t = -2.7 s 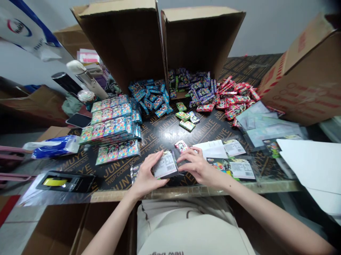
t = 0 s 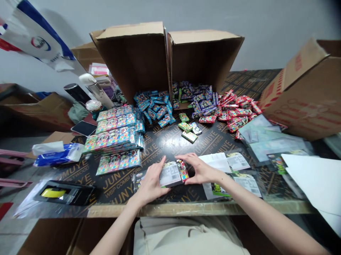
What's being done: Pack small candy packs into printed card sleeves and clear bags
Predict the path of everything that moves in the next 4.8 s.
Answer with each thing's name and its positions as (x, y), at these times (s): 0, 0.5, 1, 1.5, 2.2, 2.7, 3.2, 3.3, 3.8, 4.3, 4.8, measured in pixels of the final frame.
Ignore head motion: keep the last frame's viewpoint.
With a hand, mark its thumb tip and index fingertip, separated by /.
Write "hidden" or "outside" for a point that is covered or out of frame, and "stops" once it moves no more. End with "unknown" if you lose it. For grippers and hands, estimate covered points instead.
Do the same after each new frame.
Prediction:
printed card sleeve in clear bag: (161, 176) (162, 175) (150, 181) (162, 176) (184, 179) (185, 179) (187, 180) (187, 180) (189, 181) (190, 179) (188, 181)
green candy pack: (189, 137) (189, 136) (175, 166) (185, 170) hidden hidden hidden hidden hidden hidden hidden
left hand: (167, 185)/(164, 157) (173, 182)/(168, 157) (176, 161)/(178, 166) (167, 189)/(165, 157) (173, 155)/(177, 157) (176, 155)/(175, 150) (182, 156)/(180, 154) (183, 155)/(181, 154) (184, 161)/(186, 162) (188, 160)/(191, 159) (187, 162)/(186, 163)
right hand: (186, 184)/(178, 157) (189, 140)/(192, 131) (182, 182)/(179, 154) (189, 182)/(179, 159) (192, 149)/(196, 138) (196, 152)/(191, 147) (194, 154)/(191, 152) (194, 154)/(191, 152) (205, 152)/(195, 154) (208, 156)/(207, 157) (208, 148)/(207, 152)

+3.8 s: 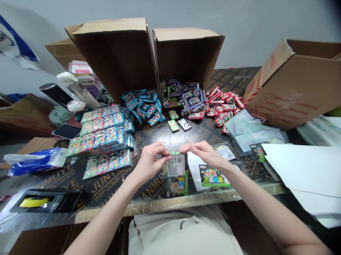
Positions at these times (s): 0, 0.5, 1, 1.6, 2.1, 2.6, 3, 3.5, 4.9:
printed card sleeve in clear bag: (176, 174) (178, 173) (175, 175) (175, 177) (159, 164) (166, 169) (170, 179) (168, 182) (109, 162)
left hand: (171, 156)/(173, 156) (174, 154)/(178, 154) (174, 156)/(173, 158) (175, 155)/(172, 155) (161, 178)/(172, 158) (170, 160)/(171, 147) (166, 160)/(168, 157) (166, 166)/(171, 165) (121, 177)/(122, 166)
right hand: (190, 146)/(182, 149) (197, 151)/(196, 152) (195, 143)/(195, 146) (170, 150)/(174, 150) (202, 148)/(202, 148) (202, 148)/(200, 144) (176, 155)/(175, 141) (185, 164)/(179, 157) (216, 132)/(215, 119)

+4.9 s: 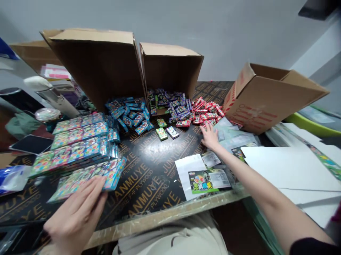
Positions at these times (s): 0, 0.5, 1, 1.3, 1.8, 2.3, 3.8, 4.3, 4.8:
printed card sleeve in clear bag: (239, 156) (241, 156) (243, 155) (244, 155) (172, 174) (137, 186) (155, 203) (156, 179) (158, 188)
left hand: (104, 195)/(106, 181) (110, 186)/(108, 175) (131, 183)/(129, 172) (132, 184)/(131, 173) (138, 163)/(156, 157) (163, 192)/(133, 158) (153, 184)/(147, 201) (156, 187)/(159, 179) (144, 168)/(153, 169)
right hand: (203, 139)/(201, 127) (213, 131)/(227, 120) (219, 147)/(223, 132) (228, 147)/(228, 135) (185, 154)/(184, 147) (159, 177)/(161, 175) (160, 168)/(161, 169) (160, 171)/(158, 162) (166, 160)/(163, 160)

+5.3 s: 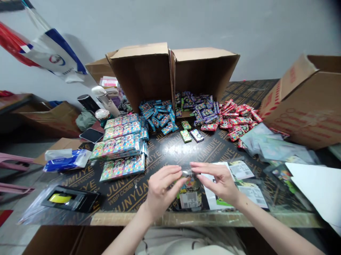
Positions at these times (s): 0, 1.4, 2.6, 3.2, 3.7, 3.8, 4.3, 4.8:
printed card sleeve in clear bag: (189, 190) (172, 174) (173, 176) (166, 181) (157, 184) (157, 183) (165, 180) (167, 176)
blue candy pack: (167, 129) (166, 129) (195, 173) hidden hidden hidden hidden hidden
purple candy pack: (197, 135) (197, 135) (197, 135) (197, 135) (183, 171) (185, 173) (188, 175) hidden
left hand: (185, 183)/(186, 177) (133, 184)/(131, 192) (175, 188)/(175, 161) (170, 193)/(170, 167) (183, 166)/(185, 175) (182, 169)/(185, 175) (173, 190)/(171, 161) (174, 184)/(168, 157)
right hand: (199, 177)/(192, 172) (163, 136)/(169, 123) (199, 185)/(192, 157) (198, 136)/(197, 133) (187, 187)/(182, 154) (190, 182)/(184, 158) (192, 188)/(184, 163) (187, 177)/(184, 156)

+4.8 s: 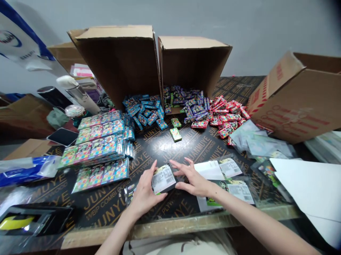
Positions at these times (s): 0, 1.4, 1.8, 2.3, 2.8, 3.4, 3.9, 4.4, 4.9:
printed card sleeve in clear bag: (155, 183) (148, 189) (141, 197) (153, 188) (153, 185) (148, 196) (156, 192) (155, 198) (177, 191)
green candy pack: (176, 135) (176, 135) (176, 135) (176, 135) (176, 135) (181, 188) (187, 182) (188, 178) hidden
red candy pack: (200, 124) (179, 170) (171, 185) (178, 181) hidden hidden hidden hidden hidden
left hand: (163, 191)/(155, 161) (169, 188)/(161, 166) (174, 181)/(178, 175) (162, 203)/(157, 169) (163, 198)/(159, 167) (176, 186)/(175, 192) (173, 203)/(166, 174) (164, 211)/(159, 174) (169, 182)/(165, 170)
right hand: (176, 183)/(173, 159) (182, 181)/(174, 162) (176, 202)/(171, 166) (183, 194)/(178, 164) (174, 146)/(178, 132) (177, 175)/(176, 176) (191, 197)/(189, 173) (192, 197)/(193, 169) (190, 162)/(188, 151)

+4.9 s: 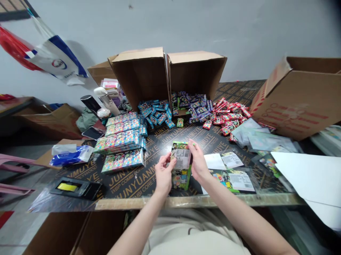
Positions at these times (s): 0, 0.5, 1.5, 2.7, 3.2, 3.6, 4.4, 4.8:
printed card sleeve in clear bag: (181, 166) (182, 171) (189, 172) (187, 171) (184, 173) (175, 168) (164, 166) (183, 170)
left hand: (175, 158)/(172, 152) (171, 153)/(174, 151) (182, 160)/(182, 162) (182, 156)/(183, 159) (185, 156)/(182, 160) (174, 165)/(174, 146) (180, 179)/(185, 169) (178, 155)/(178, 152)
right hand: (190, 142)/(190, 138) (189, 147)/(188, 141) (202, 152)/(199, 142) (199, 145)/(200, 147) (182, 151)/(184, 151) (217, 144)/(216, 141) (210, 150)/(210, 140) (191, 151)/(189, 143)

